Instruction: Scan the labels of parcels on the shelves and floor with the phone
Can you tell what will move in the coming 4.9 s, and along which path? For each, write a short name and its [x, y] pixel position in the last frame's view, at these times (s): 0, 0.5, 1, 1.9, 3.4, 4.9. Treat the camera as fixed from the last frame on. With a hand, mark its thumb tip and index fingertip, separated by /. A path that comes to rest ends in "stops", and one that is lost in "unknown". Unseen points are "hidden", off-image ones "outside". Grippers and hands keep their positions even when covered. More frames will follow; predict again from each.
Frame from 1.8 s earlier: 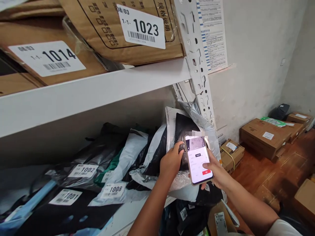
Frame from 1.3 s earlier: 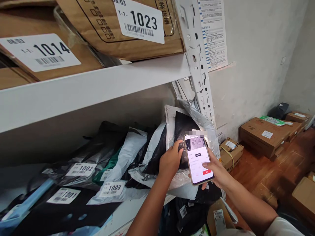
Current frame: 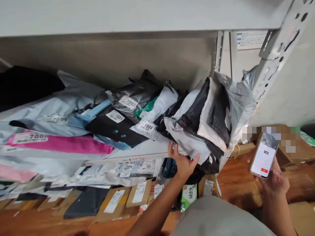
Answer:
smartphone: [264, 156] [243, 153] [215, 185] outside hidden outside
left hand: [200, 152]/[182, 140] [185, 163]/[181, 156] [160, 222]/[161, 221] outside unknown
right hand: [270, 166]/[263, 145] [251, 168]/[243, 146] [226, 200]/[207, 177] outside unknown

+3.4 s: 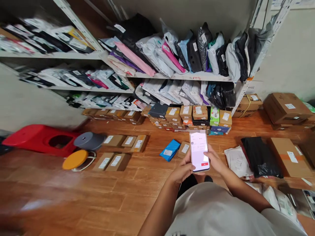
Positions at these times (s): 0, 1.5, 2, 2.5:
smartphone: [199, 151] [170, 160] [179, 156] [179, 155]
left hand: [195, 169]/[197, 143] [163, 166]/[162, 166] [163, 164]/[161, 165] [164, 167]/[162, 168]
right hand: [202, 154]/[199, 148] [169, 164]/[173, 158] [177, 159]/[180, 154] [178, 157]/[181, 153]

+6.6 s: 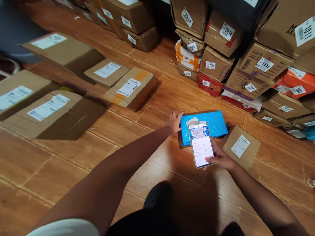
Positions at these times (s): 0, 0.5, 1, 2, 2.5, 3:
smartphone: [201, 144] [203, 148] [199, 148] [199, 147] [201, 147] [219, 151]
left hand: [180, 128]/[184, 113] [177, 126]/[177, 114] [173, 128]/[174, 114] [173, 128]/[174, 115] [172, 128]/[173, 117] [171, 130]/[173, 119]
right hand: [203, 161]/[202, 136] [201, 166]/[203, 138] [197, 165]/[198, 139] [197, 167]/[197, 139] [199, 165]/[200, 139] [217, 167]/[218, 144]

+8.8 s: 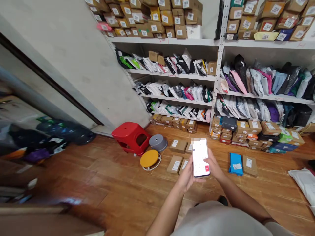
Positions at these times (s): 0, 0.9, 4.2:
smartphone: [200, 157] [201, 160] [217, 94]
left hand: [194, 156]/[200, 154] [198, 165]/[197, 153] [214, 92]/[219, 95]
right hand: [204, 160]/[201, 151] [200, 169]/[201, 152] [219, 90]/[216, 94]

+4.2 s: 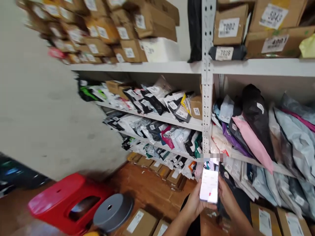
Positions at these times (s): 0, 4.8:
smartphone: [210, 184] [118, 109]
right hand: [216, 174]/[209, 172] [110, 113]/[125, 104]

